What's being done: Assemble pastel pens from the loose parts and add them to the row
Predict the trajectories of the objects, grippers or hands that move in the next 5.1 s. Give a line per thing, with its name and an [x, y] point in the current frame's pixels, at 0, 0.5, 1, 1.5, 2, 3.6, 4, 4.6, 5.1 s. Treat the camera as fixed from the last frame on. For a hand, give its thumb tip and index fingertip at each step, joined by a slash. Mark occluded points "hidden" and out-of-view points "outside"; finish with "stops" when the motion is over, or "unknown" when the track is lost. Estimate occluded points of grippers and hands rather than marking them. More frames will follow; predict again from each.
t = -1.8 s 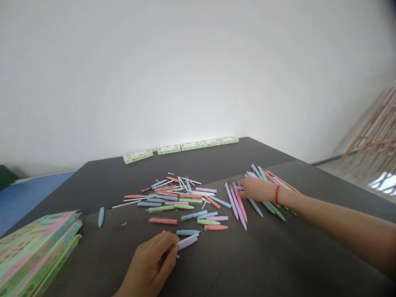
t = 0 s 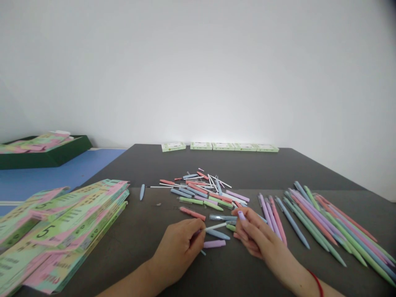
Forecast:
purple pen barrel: [242, 218] [243, 224] [222, 246] [222, 254] [222, 259] [219, 257] [204, 235] [186, 208] [193, 213]
white ink refill: [216, 226] [216, 228] hidden hidden hidden hidden [219, 248] [222, 237] [222, 234]
left hand: [203, 232]/[202, 242] [201, 233]/[201, 243] [210, 250]/[211, 253] [214, 261]/[215, 258] [214, 265]/[216, 260] [225, 268]/[236, 247] [205, 241]/[210, 241] [187, 202]/[188, 200] [189, 216]/[200, 212]
right hand: [240, 218]/[236, 222] [246, 228]/[236, 227] [232, 250]/[222, 247] [232, 258]/[226, 252] [231, 264]/[227, 264] [216, 265]/[207, 270] [224, 257]/[222, 267] [230, 244]/[227, 258] [231, 245]/[229, 255]

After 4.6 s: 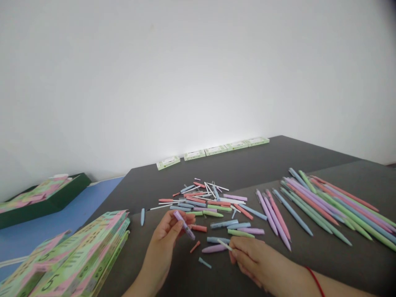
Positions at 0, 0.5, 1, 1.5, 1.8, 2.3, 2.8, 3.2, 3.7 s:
purple pen barrel: [184, 224] [193, 227] [183, 228] [191, 235] [186, 233] [210, 211] [191, 218] [197, 217] hidden
green pen tip section: [213, 214] [213, 214] [213, 214] [213, 214] [213, 214] [215, 214] [212, 228] stops
green pen barrel: [191, 214] [191, 214] [191, 214] [191, 214] [191, 214] [193, 219] [194, 225] stops
left hand: [184, 218]/[186, 216] [189, 231]/[200, 224] [174, 228]/[186, 227] [192, 240]/[204, 233] [186, 236]/[191, 235] [204, 212]/[211, 209] [188, 219]/[198, 212] [194, 218]/[204, 210] [191, 216]/[199, 218]

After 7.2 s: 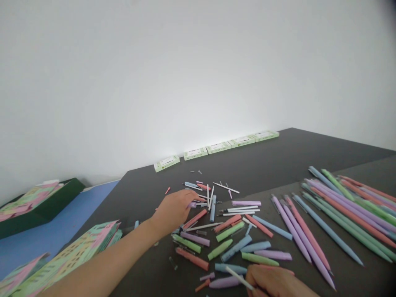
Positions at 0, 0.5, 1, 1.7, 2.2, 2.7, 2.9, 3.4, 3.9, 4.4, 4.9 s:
purple pen barrel: hidden [207, 170] [197, 183] outside outside [197, 290] [206, 286] outside outside [185, 292] [185, 287]
white ink refill: hidden hidden [241, 252] [250, 256] [247, 288] [241, 272] [234, 269] [239, 283] hidden hidden hidden
left hand: [189, 205]/[202, 202] [210, 170]/[211, 166] [213, 183]/[214, 186] outside/[244, 280] outside/[246, 295] [205, 282]/[219, 285] [221, 285]/[218, 278] outside [187, 283]/[199, 271] [180, 287]/[187, 280] outside

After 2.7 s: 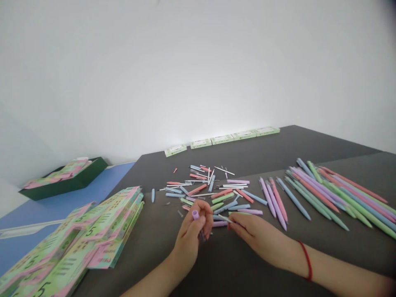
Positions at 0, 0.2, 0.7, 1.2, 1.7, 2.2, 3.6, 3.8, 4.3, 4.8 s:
purple pen barrel: [196, 216] [202, 219] [189, 225] [188, 226] [188, 227] [187, 227] [185, 247] [185, 251] [186, 251] [192, 262]
white ink refill: [225, 219] [221, 218] [224, 228] hidden hidden hidden hidden hidden hidden hidden
small purple clicker: hidden hidden hidden hidden hidden hidden [211, 235] [211, 235] [212, 235] [211, 243]
left hand: [201, 212]/[209, 216] [210, 219]/[210, 217] [194, 228]/[201, 230] [189, 224]/[198, 220] [185, 225]/[189, 224] [186, 235]/[188, 234] [197, 241]/[199, 242] [198, 242]/[199, 243] [200, 242]/[200, 243] [204, 248]/[207, 250]
right hand: [231, 224]/[235, 235] [229, 225]/[232, 234] [233, 232]/[230, 231] [204, 216]/[204, 215] [204, 218]/[205, 217] [208, 214]/[208, 216] [224, 233]/[217, 233] [224, 232]/[217, 233] [224, 232]/[219, 233] [218, 244]/[213, 245]

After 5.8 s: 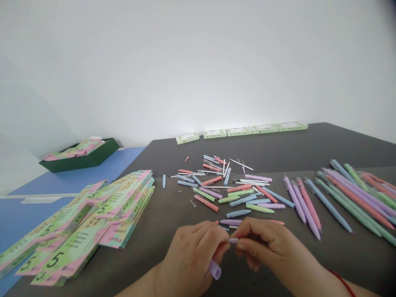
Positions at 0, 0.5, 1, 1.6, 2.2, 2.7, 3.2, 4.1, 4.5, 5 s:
purple pen barrel: [215, 269] [214, 258] [212, 253] [208, 236] [208, 234] [209, 233] [209, 233] [222, 247] [216, 238] [193, 217]
small purple clicker: [234, 240] [234, 239] [235, 242] [234, 239] [235, 241] [236, 243] [236, 242] [231, 248] [234, 224] hidden
left hand: [226, 245]/[228, 251] [226, 242]/[225, 248] [230, 243]/[226, 250] [231, 232]/[226, 249] [233, 233]/[228, 249] [237, 235]/[229, 252] [237, 233]/[228, 251] [227, 251]/[233, 240] [235, 248]/[233, 238] [205, 222]/[212, 212]
right hand: [235, 241]/[234, 250] [235, 243]/[241, 253] [240, 246]/[238, 253] [238, 242]/[238, 249] [241, 243]/[236, 245] [240, 247]/[235, 250] [240, 247]/[237, 250] [237, 251]/[230, 254] [239, 235]/[226, 226] [252, 231]/[247, 227]

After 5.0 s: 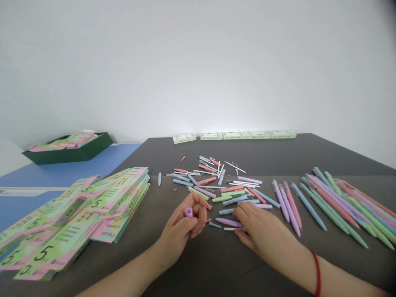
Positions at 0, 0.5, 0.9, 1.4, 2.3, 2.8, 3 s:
purple pen barrel: [189, 213] [200, 218] [211, 229] [217, 240] [222, 249] [223, 240] [223, 240]
white ink refill: [232, 229] [235, 225] [225, 230] [225, 238] hidden hidden hidden
purple pen tip section: hidden [258, 231] [247, 234] [240, 237] [234, 248] [238, 239] [237, 239]
left hand: [201, 217]/[207, 209] [207, 221]/[209, 225] [207, 235]/[216, 231] [211, 247]/[220, 239] [217, 257]/[223, 247] [221, 245]/[224, 243] [224, 245]/[226, 243]
right hand: [242, 229]/[237, 225] [260, 230]/[254, 233] [253, 236]/[244, 238] [246, 240]/[239, 242] [229, 249]/[223, 251] [233, 243]/[225, 245] [230, 240]/[228, 249]

